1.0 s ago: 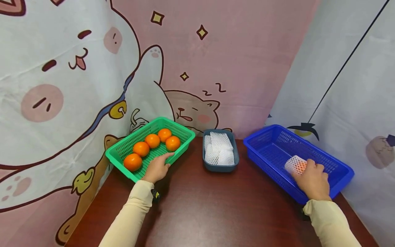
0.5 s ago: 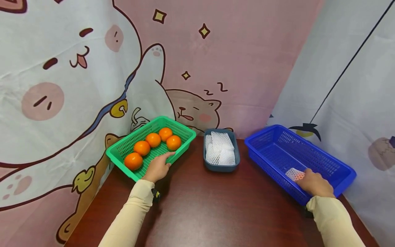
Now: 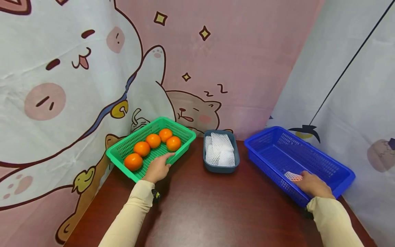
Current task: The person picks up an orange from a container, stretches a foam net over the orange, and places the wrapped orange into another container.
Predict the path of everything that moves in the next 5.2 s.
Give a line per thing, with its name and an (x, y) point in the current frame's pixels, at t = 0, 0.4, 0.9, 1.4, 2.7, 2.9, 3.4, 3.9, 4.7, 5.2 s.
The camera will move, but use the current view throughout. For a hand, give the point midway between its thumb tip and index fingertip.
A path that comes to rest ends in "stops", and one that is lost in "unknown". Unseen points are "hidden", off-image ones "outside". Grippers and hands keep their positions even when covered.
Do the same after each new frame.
orange in white foam net: (296, 178) (309, 183) stops
orange: (133, 162) (133, 162) (133, 162) (133, 162) (136, 163) (137, 163) (143, 164) (150, 152) (188, 160) (199, 172)
left hand: (177, 159) (178, 159) (177, 159) (178, 159) (146, 157) (146, 159) (151, 163) (157, 151) (194, 157) (206, 171)
right hand: (302, 177) (283, 163) (271, 163) stops

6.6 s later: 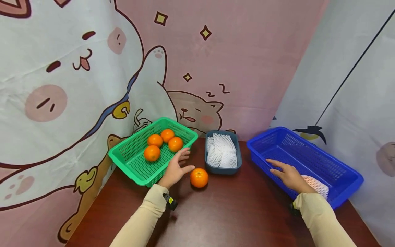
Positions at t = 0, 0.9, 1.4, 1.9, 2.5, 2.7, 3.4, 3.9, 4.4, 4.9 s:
white foam net sleeve: (225, 147) (225, 147) (225, 147) (223, 146) (226, 145) (228, 142) (221, 154) (218, 163) (213, 171) (211, 172)
left hand: (196, 158) (177, 161) (177, 161) (176, 160) (177, 160) (177, 161) (177, 161) (188, 153) (210, 163) (211, 163)
right hand: (274, 165) (273, 164) (234, 159) (221, 165) (234, 153) (235, 152) (233, 151) (231, 158) (222, 167) (222, 170)

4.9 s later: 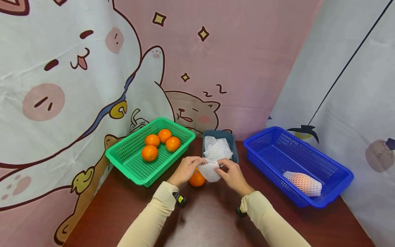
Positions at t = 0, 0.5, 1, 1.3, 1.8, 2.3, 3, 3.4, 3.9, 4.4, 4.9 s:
orange: (197, 178) (197, 178) (197, 178) (197, 178) (197, 178) (197, 176) (200, 169) (207, 167) (212, 173) (209, 174) (207, 177)
white foam net sleeve: (209, 171) (213, 172) (213, 174) (215, 175) (216, 176) (217, 177) (218, 177) (218, 179) (218, 184) (220, 175) (212, 170)
left hand: (209, 161) (213, 169) (217, 173) (217, 170) (210, 169) (202, 170) (204, 166) (209, 166) (214, 170) (210, 169) (213, 172)

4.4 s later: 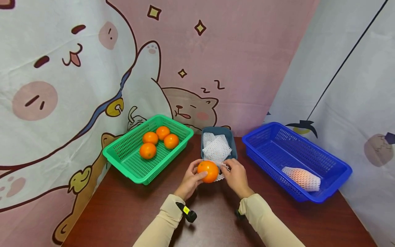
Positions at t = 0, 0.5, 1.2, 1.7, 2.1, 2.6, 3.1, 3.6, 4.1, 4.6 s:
orange: (207, 172) (206, 174) (207, 171) (202, 168) (208, 172) (204, 168) (205, 171) (208, 178) (211, 178) (213, 179)
white foam net sleeve: (219, 172) (210, 167) (212, 166) (203, 164) (206, 167) (204, 169) (205, 172) (207, 178) (211, 178) (213, 179)
left hand: (209, 166) (212, 170) (210, 169) (208, 166) (208, 167) (206, 167) (205, 168) (210, 172) (209, 168) (195, 154)
right hand: (226, 166) (217, 168) (221, 165) (216, 170) (220, 166) (213, 174) (214, 173) (211, 180) (214, 180) (216, 180)

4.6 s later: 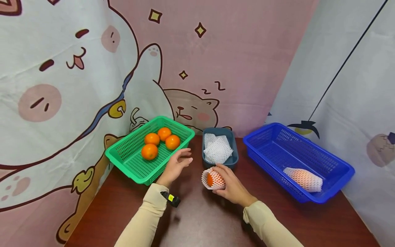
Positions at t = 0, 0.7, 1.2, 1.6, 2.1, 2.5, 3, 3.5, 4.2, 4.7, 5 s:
orange: (214, 179) (213, 182) (217, 179) (239, 158) (281, 148) (277, 155) stops
white foam net sleeve: (214, 179) (213, 182) (217, 179) (239, 158) (281, 148) (276, 154) (275, 158) (274, 159) (278, 157) stops
left hand: (195, 154) (175, 150) (176, 154) stops
right hand: (217, 181) (216, 183) (221, 181) (243, 159) (287, 148) (282, 154) (281, 158) (281, 157) (274, 159) stops

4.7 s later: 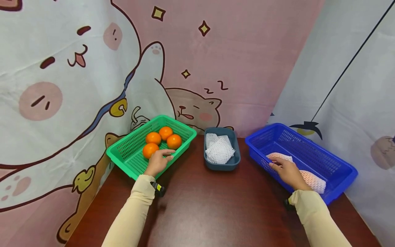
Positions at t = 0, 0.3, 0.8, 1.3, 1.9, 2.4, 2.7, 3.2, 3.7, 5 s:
orange: (151, 150) (151, 150) (151, 150) (152, 152) (154, 155) (156, 151) (158, 141) (182, 145) (195, 159) (195, 166)
left hand: (178, 155) (178, 154) (162, 141) (160, 146) (159, 156) (162, 150) (165, 141) (190, 144) (203, 159) (200, 164)

